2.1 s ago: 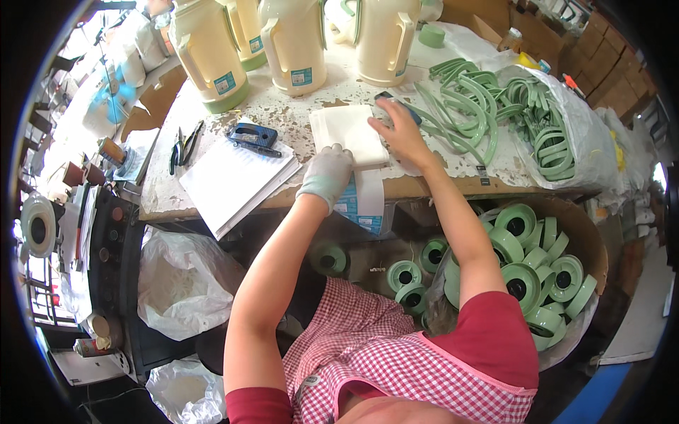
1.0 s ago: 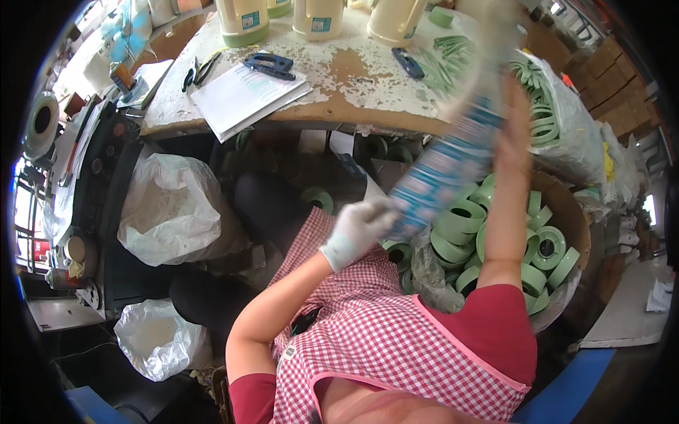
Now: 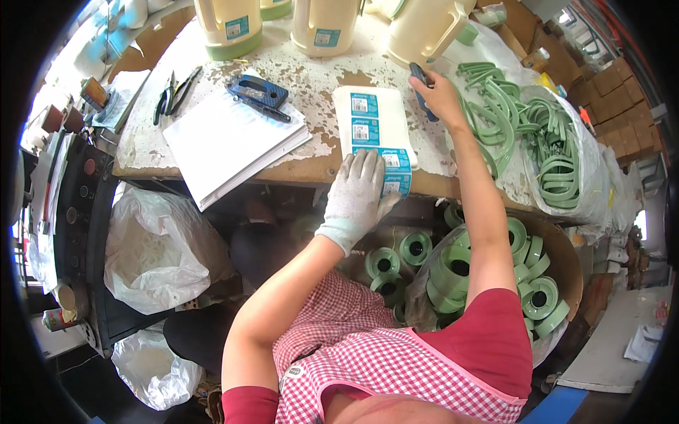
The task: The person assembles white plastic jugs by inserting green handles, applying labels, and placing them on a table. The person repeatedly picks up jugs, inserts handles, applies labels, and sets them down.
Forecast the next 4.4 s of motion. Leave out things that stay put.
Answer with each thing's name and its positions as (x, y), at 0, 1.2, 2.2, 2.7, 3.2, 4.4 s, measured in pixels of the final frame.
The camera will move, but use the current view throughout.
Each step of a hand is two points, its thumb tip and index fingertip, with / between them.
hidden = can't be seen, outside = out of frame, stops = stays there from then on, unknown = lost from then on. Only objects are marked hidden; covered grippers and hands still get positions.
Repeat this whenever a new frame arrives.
folded strip of blue labels: (376, 138) (382, 152) (367, 159) (381, 168) stops
slim dark blue utility knife: (423, 91) (360, 97) (397, 113) stops
blue barcode label: hidden hidden hidden (407, 134) (226, 287) (206, 346)
left hand: (394, 193)/(380, 155) (381, 160)/(367, 136) (342, 87)/(339, 79) (347, 78)/(351, 77) (231, 315)/(223, 311) outside
right hand: (408, 82)/(417, 80) (349, 106)/(350, 93) (359, 107)/(357, 101) (396, 137)/(404, 126) (239, 280)/(230, 260) (198, 351)/(200, 337)

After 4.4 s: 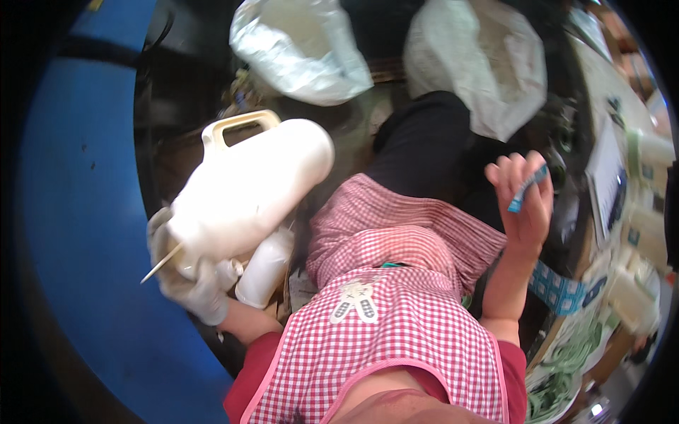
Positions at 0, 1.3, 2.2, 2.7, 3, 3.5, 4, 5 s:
cream plastic jug: (249, 191) (444, 160) (480, 179) (510, 237) (545, 219) (431, 33) (380, 76) (523, 176)
blue barcode label: (527, 188) (461, 239) (445, 268) (468, 314) (509, 319) (425, 85) (404, 116) hidden
thin cream plastic scrap: (161, 264) hidden (569, 85) (592, 192) (612, 112) hidden hidden hidden
left hand: (206, 256)/(171, 220) (508, 66)/(510, 79) (565, 109)/(567, 103) (576, 211)/(584, 173) (584, 210)/(586, 145) (234, 31)/outside (298, 41)/outside (472, 174)/(513, 119)
right hand: (526, 179)/(526, 174) (470, 243)/(470, 238) (548, 247)/(558, 226) (587, 210)/(570, 212) (643, 154)/(630, 141) (469, 58)/(463, 51) (473, 58)/(474, 57) (471, 179)/(478, 156)

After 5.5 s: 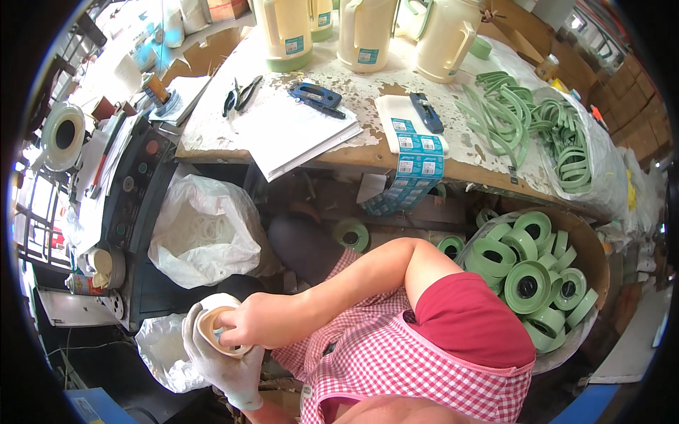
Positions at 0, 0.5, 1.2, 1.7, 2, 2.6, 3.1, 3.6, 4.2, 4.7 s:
cream plastic jug: (221, 334) (231, 332) (216, 339) (217, 336) (224, 332) (225, 329) (256, 305) (260, 302) (263, 304) (283, 300)
black pen: (324, 109) (324, 109) (324, 109) (324, 109) (324, 109) (324, 109) (308, 102) (310, 104) hidden hidden
left hand: (254, 335)/(206, 314) (260, 332)/(218, 309) (268, 327)/(225, 306) (271, 327)/(228, 303) (272, 327)/(229, 305) (254, 331)/(201, 311) (170, 268)/(177, 255) (181, 257)/(191, 244) (200, 240)/(188, 253) (229, 226)/(217, 227)
right hand: (254, 341)/(229, 343) (261, 338)/(237, 340) (265, 331)/(241, 333) (267, 329)/(249, 330) (266, 329)/(255, 331) (284, 337)/(257, 339) (318, 108)/(327, 98) (326, 109)/(322, 95) (332, 108)/(342, 106) (328, 115)/(338, 115)

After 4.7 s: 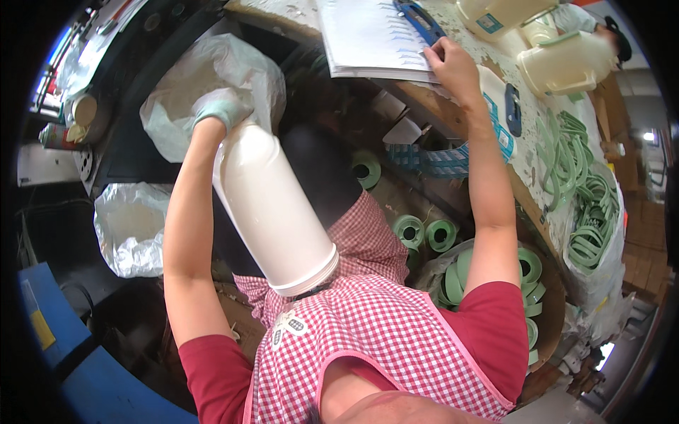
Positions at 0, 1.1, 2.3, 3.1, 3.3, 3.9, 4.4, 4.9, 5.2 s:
cream plastic jug: (273, 207) (273, 203) (239, 126) (111, 168) (78, 138) hidden hidden hidden hidden
cream plastic jug: hidden hidden hidden hidden hidden (259, 177) (241, 109) (236, 151) (319, 198)
left hand: (252, 102)/(237, 98) (256, 178)/(228, 170) (111, 240)/(115, 195) (146, 311)/(168, 245) (96, 262)/(127, 203) unknown
right hand: (427, 49)/(434, 54) (275, 177)/(294, 166) (365, 76)/(342, 72) unknown

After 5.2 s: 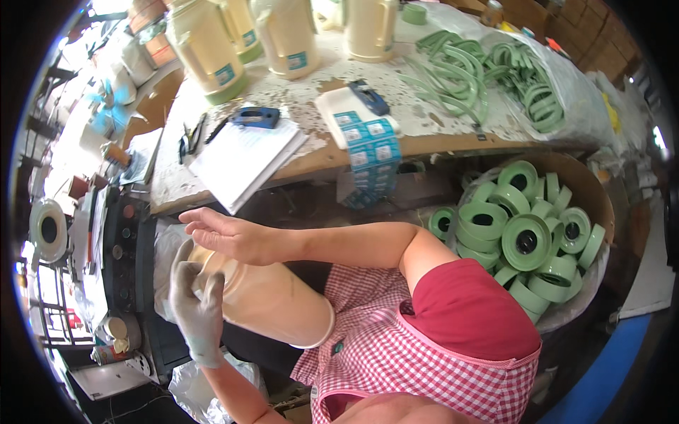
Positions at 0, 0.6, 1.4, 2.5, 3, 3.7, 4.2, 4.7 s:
cream plastic jug: (265, 299) (238, 311) (250, 331) (253, 338) (249, 337) (195, 272) (324, 47) (313, 65)
green plastic handle: hidden hidden (186, 252) (196, 287) (206, 286) outside hidden hidden
left hand: (208, 270)/(192, 256) (185, 321)/(171, 311) (153, 315)/(166, 288) (205, 342)/(199, 330) (206, 322)/(208, 302) (118, 370)/(118, 335) (187, 336)/(200, 326) (219, 304)/(233, 297)
right hand: (198, 242)/(185, 219) (474, 106)/(480, 105) (229, 227)/(214, 227) (218, 263)/(211, 269) (226, 250)/(220, 257) (220, 193)/(226, 208) (349, 3)/outside (357, 116)/(359, 101)

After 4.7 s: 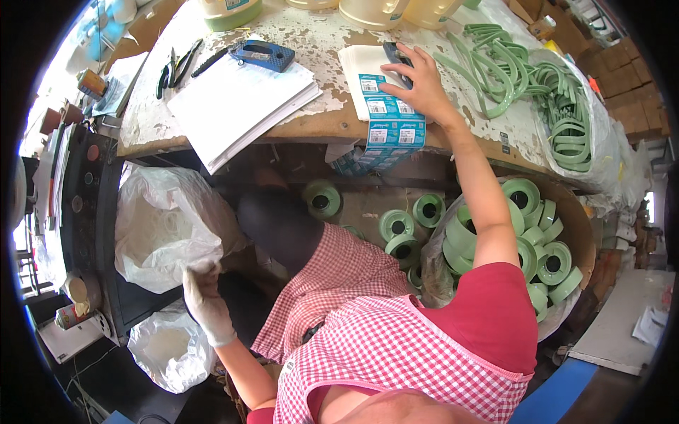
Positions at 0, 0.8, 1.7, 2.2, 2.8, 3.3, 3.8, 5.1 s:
cream plastic jug: (278, 420) (278, 420) (278, 420) (278, 420) (298, 415) outside (215, 316) (233, 319)
blue barcode label: hidden hidden hidden hidden (252, 250) (210, 323) (243, 343) (303, 304)
left hand: (184, 275)/(200, 266) (212, 290)/(232, 286) (208, 313)/(225, 305) (223, 362)/(232, 351) (300, 377)/(290, 376) outside (146, 258)/(154, 243) (166, 248)/(178, 238)
right hand: (383, 82)/(388, 66) (385, 72)/(388, 62) (391, 67)/(392, 56) (388, 100)/(391, 92) (252, 247)/(236, 239) (215, 333)/(195, 310) (248, 335)/(224, 313) (305, 297)/(303, 284)

